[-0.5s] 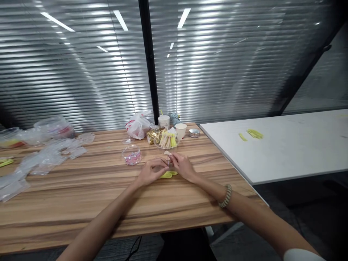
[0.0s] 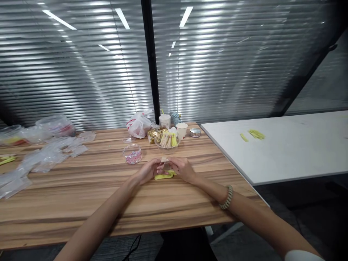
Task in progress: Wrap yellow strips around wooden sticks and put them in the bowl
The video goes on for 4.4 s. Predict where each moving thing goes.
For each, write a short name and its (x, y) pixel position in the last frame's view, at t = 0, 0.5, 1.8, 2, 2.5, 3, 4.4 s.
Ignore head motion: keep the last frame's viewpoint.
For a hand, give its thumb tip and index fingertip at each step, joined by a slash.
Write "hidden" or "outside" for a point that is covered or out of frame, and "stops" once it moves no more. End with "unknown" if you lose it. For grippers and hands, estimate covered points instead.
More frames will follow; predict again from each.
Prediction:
small wooden stick with wrapping: (165, 160) (165, 159) (162, 157) (163, 153) (158, 127) (162, 130) hidden
left hand: (163, 162)/(160, 167) (163, 159)/(164, 161) (161, 157)/(161, 156) (161, 152)/(160, 150) (158, 128)/(160, 127) (161, 131)/(164, 130) (165, 133)/(166, 135)
right hand: (170, 163)/(167, 162) (169, 164)/(166, 162) (166, 164)/(163, 158) (168, 161)/(165, 157) (171, 157)/(168, 156) (170, 157)/(168, 155) (170, 157)/(170, 159)

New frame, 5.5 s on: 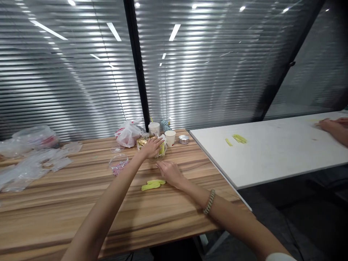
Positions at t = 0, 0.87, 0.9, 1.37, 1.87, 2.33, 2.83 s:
left hand: (161, 147)/(164, 141) (160, 144)/(161, 137) (159, 146)/(161, 140) (158, 182)/(160, 176) (157, 179)/(162, 175) stops
right hand: (158, 166)/(158, 168) (161, 162)/(161, 163) (162, 160)/(162, 163) (213, 141)/(212, 139) (232, 144)/(230, 143) (233, 143)/(234, 141) (238, 143)/(237, 142)

